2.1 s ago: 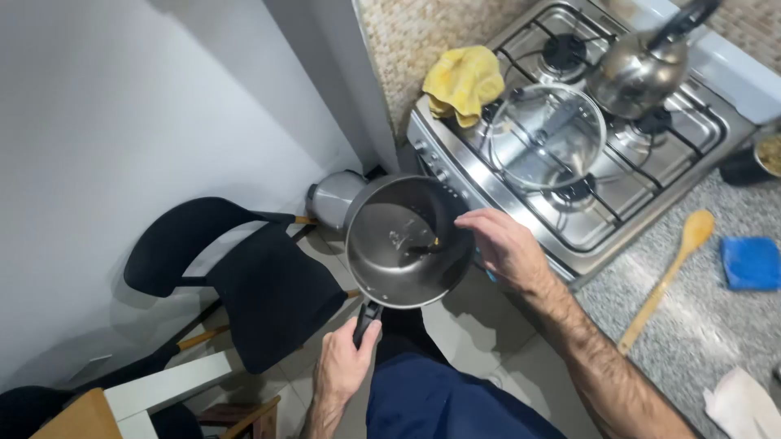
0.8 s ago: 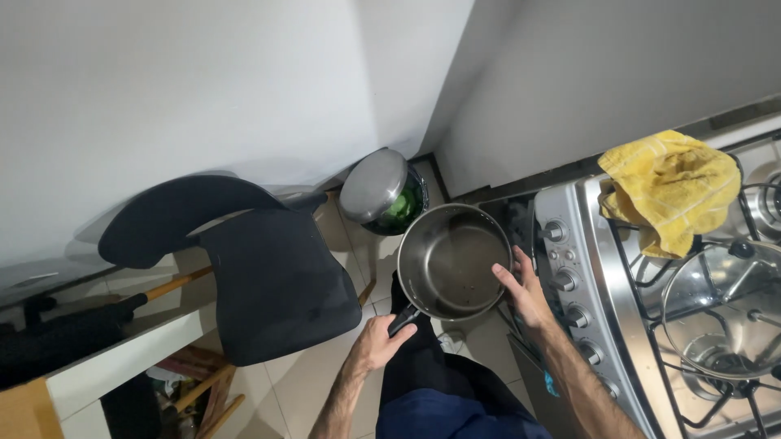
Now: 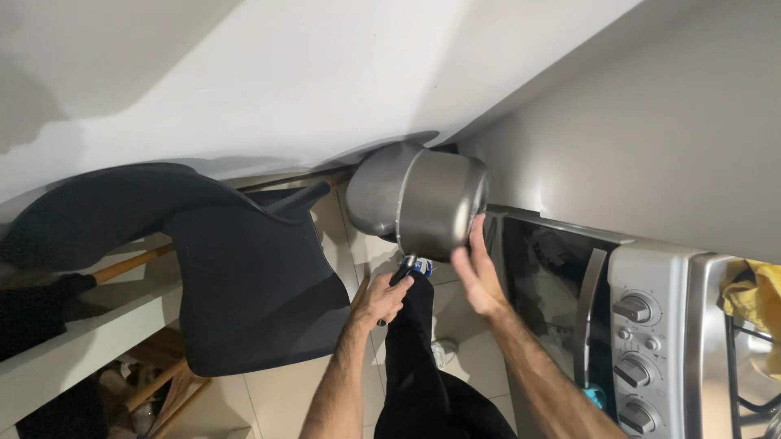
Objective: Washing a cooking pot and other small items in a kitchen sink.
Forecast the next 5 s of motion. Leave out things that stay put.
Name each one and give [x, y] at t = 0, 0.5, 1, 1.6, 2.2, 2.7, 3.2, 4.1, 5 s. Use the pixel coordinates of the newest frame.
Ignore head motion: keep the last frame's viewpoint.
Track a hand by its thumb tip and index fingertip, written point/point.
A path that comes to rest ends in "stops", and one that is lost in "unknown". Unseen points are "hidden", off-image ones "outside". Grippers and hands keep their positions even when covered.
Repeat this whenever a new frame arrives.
dark gray saucepan with black handle: [439, 205] [425, 195] [471, 225] [610, 262] [606, 353] outside outside outside outside
left hand: [410, 278]/[404, 292] [408, 273]/[400, 284] [415, 288]/[388, 278] [529, 298]/[503, 274] [543, 345]/[537, 321] outside outside outside outside
right hand: [474, 237]/[516, 213] [454, 221]/[493, 185] [521, 271]/[511, 253] [595, 337]/[584, 327] outside outside outside outside outside

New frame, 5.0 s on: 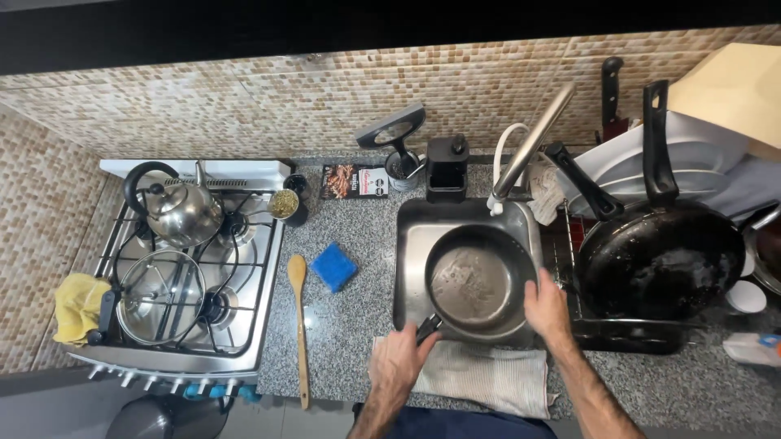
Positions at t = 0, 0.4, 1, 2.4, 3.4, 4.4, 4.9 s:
dark gray saucepan with black handle: [481, 282] [484, 274] [484, 261] [461, 245] [427, 252] [416, 250] [411, 252]
blue sponge: [333, 266] [333, 266] [333, 266] [333, 265] [423, 261] [414, 271] [412, 282]
left hand: [435, 335]/[411, 336] [436, 325]/[414, 326] [434, 320]/[409, 321] [419, 311]/[412, 291] [382, 321]/[369, 322] [376, 325]/[365, 328] [378, 321]/[371, 322]
right hand: [525, 279]/[529, 264] [529, 275]/[535, 261] [536, 267]/[539, 259] [352, 271]/[339, 241] [450, 260]/[442, 242] [437, 282]/[429, 263] [430, 298]/[419, 279]

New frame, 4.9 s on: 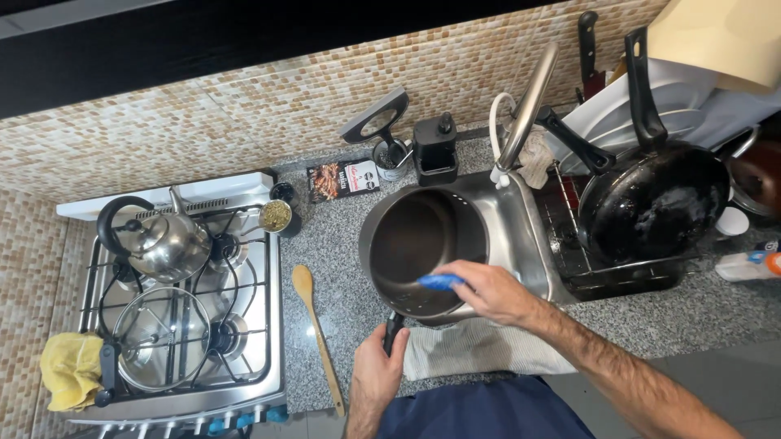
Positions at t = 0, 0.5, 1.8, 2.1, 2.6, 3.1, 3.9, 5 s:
dark gray saucepan with black handle: [425, 252] [390, 270] [380, 282] [382, 283] [381, 280] [385, 289] [385, 287] [388, 252]
blue sponge: [442, 282] [478, 197] [445, 152] [443, 153] [481, 195] [498, 206] [489, 221] [399, 303]
left hand: [406, 328]/[397, 330] [384, 343]/[378, 356] [382, 355]/[383, 361] [383, 355]/[380, 367] [382, 356]/[381, 368] [383, 363]/[383, 375] [383, 363]/[383, 374] [382, 334]/[372, 343]
right hand: [454, 295]/[438, 278] [489, 182]/[481, 162] [451, 118]/[451, 130] [447, 117]/[451, 131] [487, 150]/[484, 167] [492, 161]/[496, 144] [510, 173]/[500, 185] [411, 304]/[394, 290]

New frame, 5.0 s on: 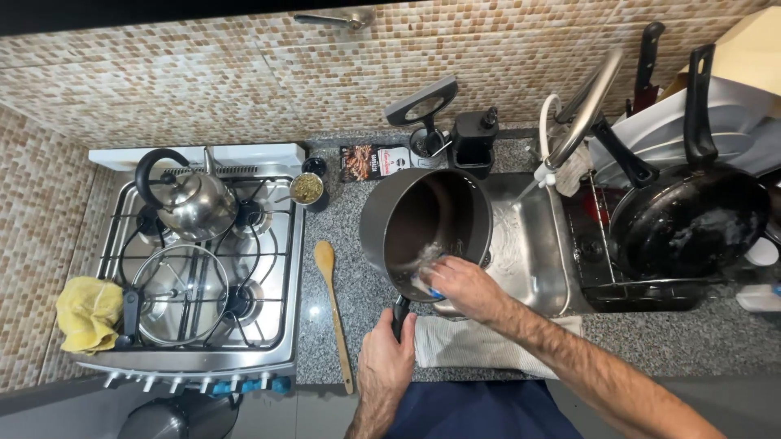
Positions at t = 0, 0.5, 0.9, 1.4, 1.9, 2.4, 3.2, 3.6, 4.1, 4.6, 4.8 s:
dark gray saucepan with black handle: [427, 234] [459, 218] [444, 232] [479, 210] [476, 243] [474, 257] [490, 238] [477, 206] [480, 209] [459, 184] [451, 180]
blue sponge: [432, 285] [469, 280] [439, 295] [442, 295] hidden hidden hidden hidden hidden [496, 210] [480, 218]
left hand: [413, 313]/[399, 321] [417, 319]/[422, 264] [434, 228]/[430, 255] [457, 206]/[449, 240] [479, 191]/[469, 233] [496, 184]/[477, 228] [497, 171]/[477, 220] [517, 228]/[486, 239] [515, 298]/[476, 306] [423, 281]/[435, 262] [455, 268]/[457, 267]
right hand: [440, 289]/[426, 273] [453, 283]/[460, 279] [425, 303]/[409, 283] [439, 325]/[422, 286] [469, 276]/[448, 255] [471, 280]/[451, 266] [461, 295]/[449, 271] [500, 242]/[438, 243] [495, 187]/[467, 189] [458, 205]/[450, 191] [435, 217]/[435, 197]

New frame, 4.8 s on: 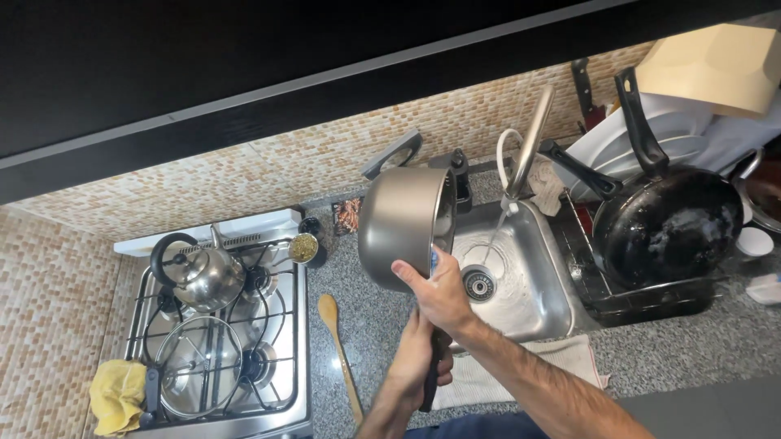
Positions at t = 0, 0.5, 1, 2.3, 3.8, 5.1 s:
dark gray saucepan with black handle: [408, 229] [405, 248] [416, 252] [459, 325] [459, 317] [470, 320]
blue sponge: [434, 259] [443, 228] [432, 312] [470, 379] [428, 362] [472, 375]
left hand: [429, 308]/[436, 307] [406, 325]/[414, 327] [420, 330]/[426, 324] [430, 381]/[418, 380] [429, 368]/[412, 366] [430, 364]/[412, 362]
right hand: [393, 265]/[393, 247] [451, 294]/[435, 242] [442, 305]/[432, 299] [482, 381]/[472, 374] [448, 380]/[427, 364] [467, 385]/[478, 371]

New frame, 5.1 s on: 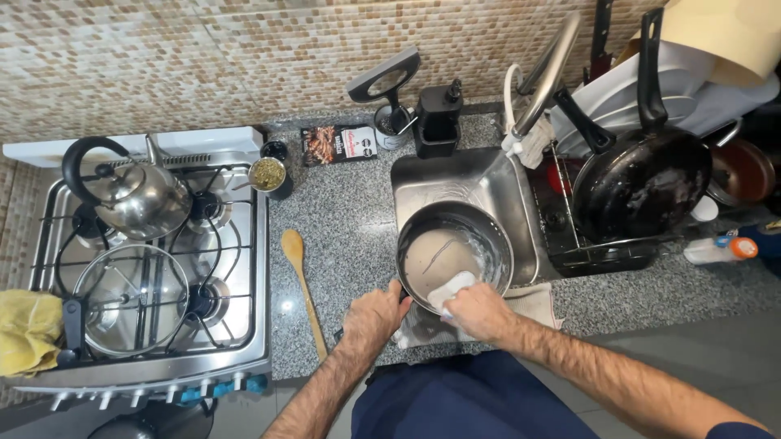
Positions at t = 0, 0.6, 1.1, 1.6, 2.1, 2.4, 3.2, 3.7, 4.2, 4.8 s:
dark gray saucepan with black handle: [454, 259] [454, 259] [441, 258] [453, 264] [459, 267] [458, 272] [408, 259] [412, 262] [421, 255] [427, 260]
blue sponge: [449, 311] [476, 288] [465, 294] [455, 301] [420, 305] [504, 264] [398, 307] [401, 311] [402, 309] [413, 312]
left hand: [409, 299]/[390, 295] [399, 291]/[380, 279] [383, 271]/[368, 256] [393, 279]/[370, 265] [397, 276]/[375, 260] [397, 277]/[377, 262] [361, 226]/[343, 200] [362, 235]/[363, 221] [373, 233]/[374, 221] [384, 229]/[385, 217]
right hand: [444, 320]/[455, 308] [478, 311]/[480, 306] [458, 319]/[460, 320] [460, 321]/[461, 317] [432, 325]/[430, 313] [509, 301]/[518, 298] [402, 325]/[400, 321] [413, 319]/[408, 315] [418, 319]/[406, 309] [424, 321]/[421, 316]

